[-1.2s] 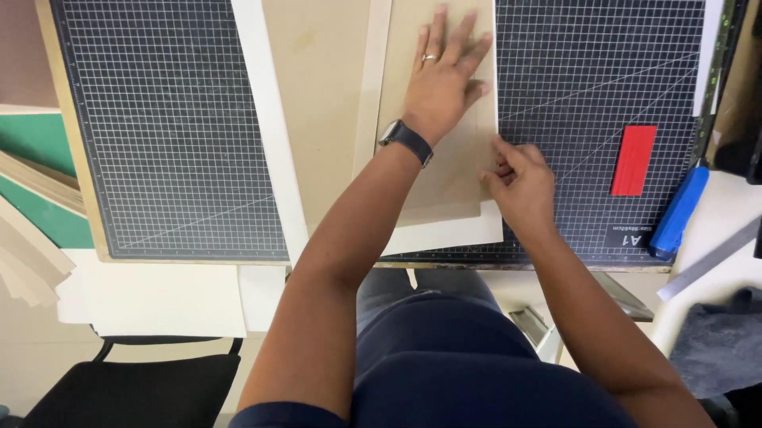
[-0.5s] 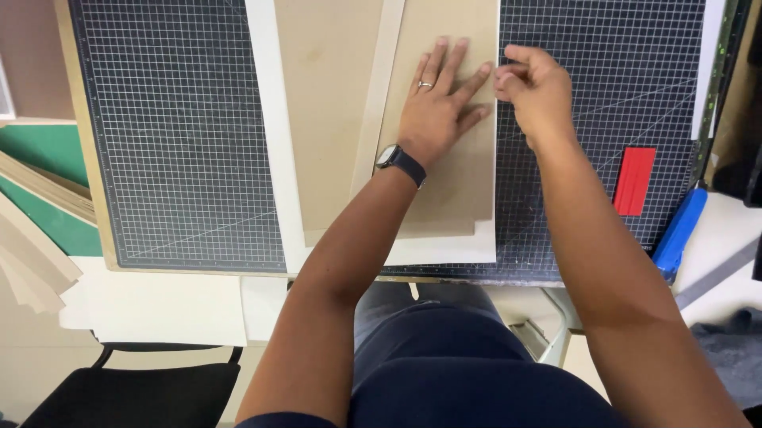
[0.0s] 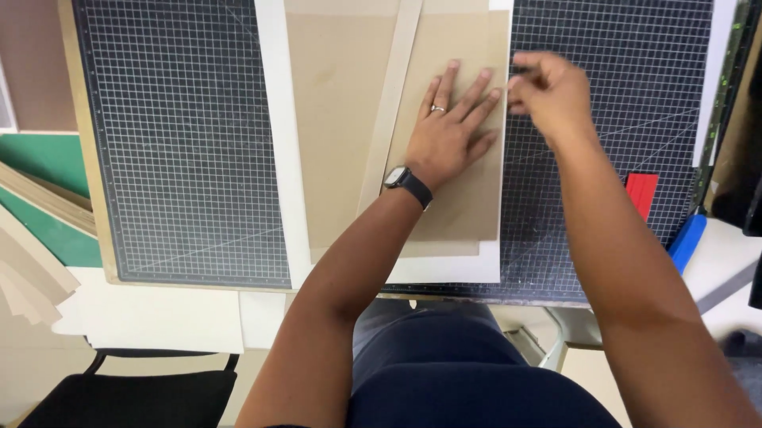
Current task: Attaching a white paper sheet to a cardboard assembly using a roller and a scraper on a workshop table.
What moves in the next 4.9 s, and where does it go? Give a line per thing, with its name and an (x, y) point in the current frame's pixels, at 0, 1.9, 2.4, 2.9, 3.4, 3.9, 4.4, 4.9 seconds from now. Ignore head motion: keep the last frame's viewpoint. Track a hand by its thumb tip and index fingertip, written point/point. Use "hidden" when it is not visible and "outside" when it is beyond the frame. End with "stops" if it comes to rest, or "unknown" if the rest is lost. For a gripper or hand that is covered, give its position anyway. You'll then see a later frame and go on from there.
white paper sheet with cardboard panel: (391, 131) (391, 131) (391, 131) (391, 131) (391, 131) (391, 131) (391, 131) (389, 149)
narrow cardboard strip: (493, 128) (489, 129) (494, 130) (493, 133) (491, 134) (487, 140) (487, 140) (484, 154)
narrow cardboard strip: (389, 105) (389, 105) (389, 105) (389, 105) (389, 105) (389, 105) (389, 105) (383, 131)
left hand: (497, 136)/(501, 91) (483, 226)/(493, 224) (498, 232)/(500, 231) (494, 230)/(498, 233) (465, 241)/(487, 229) (458, 238)/(477, 232) (472, 238)/(481, 232) (441, 298)/(459, 282)

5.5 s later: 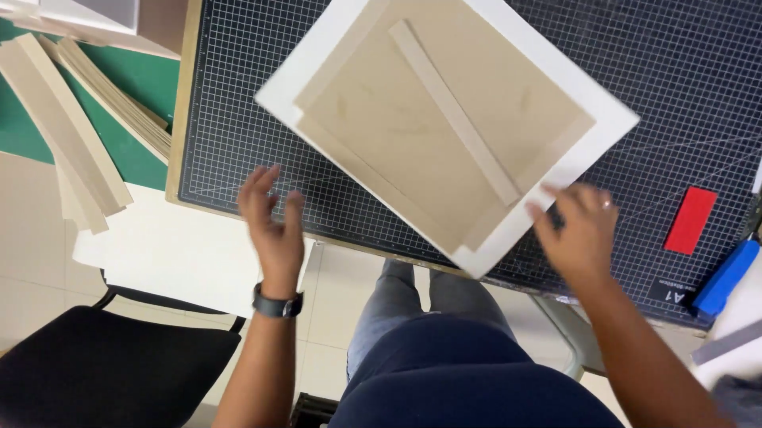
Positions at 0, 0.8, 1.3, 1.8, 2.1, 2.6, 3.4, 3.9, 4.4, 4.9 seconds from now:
white paper sheet with cardboard panel: (446, 121) (416, 122) stops
narrow cardboard strip: (375, 182) (316, 117) stops
narrow cardboard strip: (455, 113) (427, 110) (442, 139) (512, 135) (534, 115) (513, 120) (510, 121) (511, 117) (506, 138) (505, 141)
left hand: (299, 196)/(283, 173) (425, 190)/(391, 138) (435, 196)/(387, 147) (503, 177)/(475, 127) (492, 76)/(508, 53) (498, 60)/(511, 36) (500, 63)/(512, 35) (496, 61)/(510, 38) (506, 101)/(490, 77) (505, 101)/(485, 89)
right hand: (532, 208)/(545, 190) (483, 212)/(492, 198) (445, 173)/(453, 150) (514, 144)/(527, 117) (519, 142)/(539, 106) (503, 141)/(518, 108) (498, 144)/(514, 110) (499, 144)/(513, 109) (493, 205)/(514, 164) (491, 209)/(513, 166)

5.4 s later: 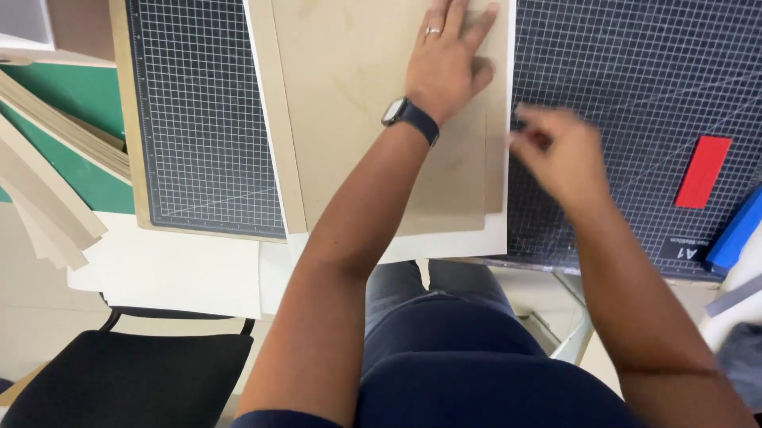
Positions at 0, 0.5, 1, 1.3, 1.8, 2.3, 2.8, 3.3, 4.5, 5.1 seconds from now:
narrow cardboard strip: (497, 101) (500, 100) (500, 99) (502, 98) (503, 96) (497, 107) (501, 115) (507, 101) (494, 120) (494, 120)
left hand: (490, 64)/(496, 6) (496, 65)/(498, 8) (497, 63)/(498, 7) (496, 63)/(498, 7) (496, 66)/(498, 10) (490, 71)/(493, 24) (490, 167)/(497, 103) (491, 170)/(502, 106) (407, 110)/(416, 78) (275, 48)/(288, 34)
right hand: (510, 135)/(516, 104) outside outside outside outside (495, 178)/(505, 156) (499, 177)/(505, 156) (510, 178)/(518, 144) (507, 28)/outside (506, 9)/outside

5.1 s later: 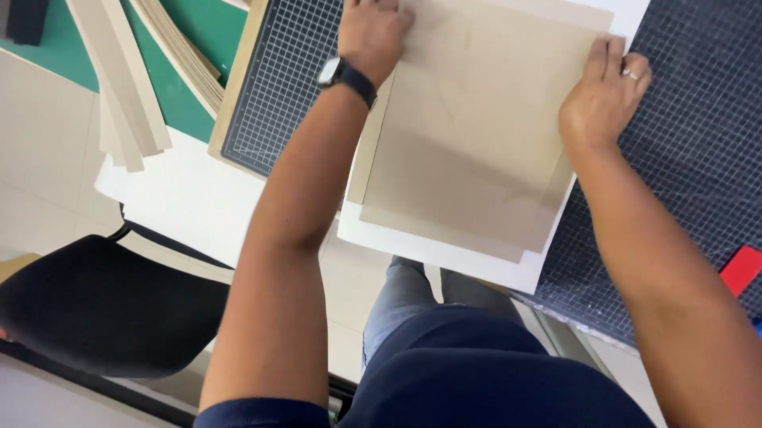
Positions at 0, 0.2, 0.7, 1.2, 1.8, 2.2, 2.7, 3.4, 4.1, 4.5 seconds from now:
white paper sheet with cardboard panel: (476, 131) (476, 131) (476, 131) (476, 131) (473, 121) (471, 118) (294, 152) (525, 95) (562, 113) (562, 113)
narrow cardboard strip: (371, 125) (371, 125) (371, 125) (371, 125) (373, 93) (372, 75) hidden hidden hidden hidden
narrow cardboard strip: (567, 160) (567, 160) (567, 160) (567, 160) (571, 140) (585, 160) hidden hidden hidden hidden
red plastic scraper: (741, 271) (741, 271) (741, 271) (741, 271) (741, 271) (741, 271) (721, 259) (614, 189) (595, 228) (698, 75)
left hand: (383, 32)/(398, 24) (388, 58)/(402, 17) (372, 156)/(386, 97) (363, 191)/(381, 114) (371, 176)/(338, 87) (381, 124)/(375, 117) (526, 116)/(556, 94) (451, 71)/(417, 17) (632, 129)/(652, 83) (639, 117)/(659, 70)
right hand: (602, 66)/(600, 37) (597, 60)/(596, 35) (601, 70)/(601, 24) (525, 148)/(542, 114) (508, 181)/(541, 152) (655, 211)/(701, 197) (711, 259)/(754, 264) (617, 182)/(632, 169) (616, 237)/(619, 210) (734, 87)/(727, 64)

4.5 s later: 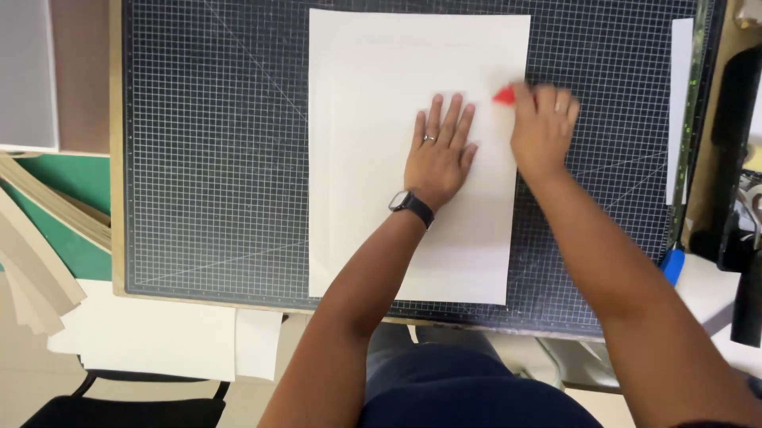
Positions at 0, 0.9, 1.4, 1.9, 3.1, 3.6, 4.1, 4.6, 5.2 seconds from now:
red plastic scraper: (507, 96) (496, 262) (516, 260) (524, 235) (534, 101) (542, 77) (525, 65) (525, 56) (526, 62)
left hand: (475, 145)/(471, 106) (482, 145)/(480, 110) (494, 156)/(491, 117) (493, 158)/(495, 123) (492, 156)/(494, 117) (492, 154)/(493, 114) stops
right hand: (531, 102)/(515, 87) (524, 267)/(499, 254) (516, 265)/(544, 244) (520, 240)/(550, 224) (525, 115)/(561, 86) (541, 93)/(558, 56) (544, 68)/(530, 51) (549, 57)/(530, 46) (542, 76)/(528, 52)

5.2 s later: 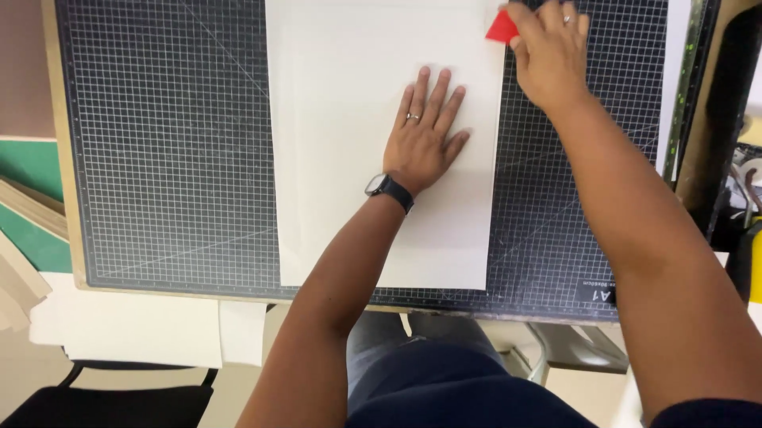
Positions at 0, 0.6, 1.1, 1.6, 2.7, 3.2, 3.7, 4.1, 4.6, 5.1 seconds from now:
white paper sheet with cardboard panel: (383, 137) (383, 137) (383, 137) (383, 137) (383, 137) (383, 137) (383, 137) (383, 137) (383, 137) (405, 194)
red plastic scraper: (504, 29) (488, 92) (487, 149) (478, 251) (472, 177) (441, 62) (346, 56) (268, 50) (380, 26) (499, 177)
left hand: (469, 133)/(462, 87) (468, 133)/(461, 87) (462, 129)/(462, 91) (462, 131)/(461, 95) (419, 209)/(419, 172) (406, 234)/(399, 199) (376, 275)/(370, 244) (372, 280)/(362, 245) (355, 261)/(314, 230) (336, 210)/(330, 166)
right hand: (522, 44)/(505, 16) (507, 92)/(492, 73) (510, 153)/(492, 137) (508, 253)/(482, 242) (489, 189)/(476, 176) (458, 80)/(458, 54) unknown

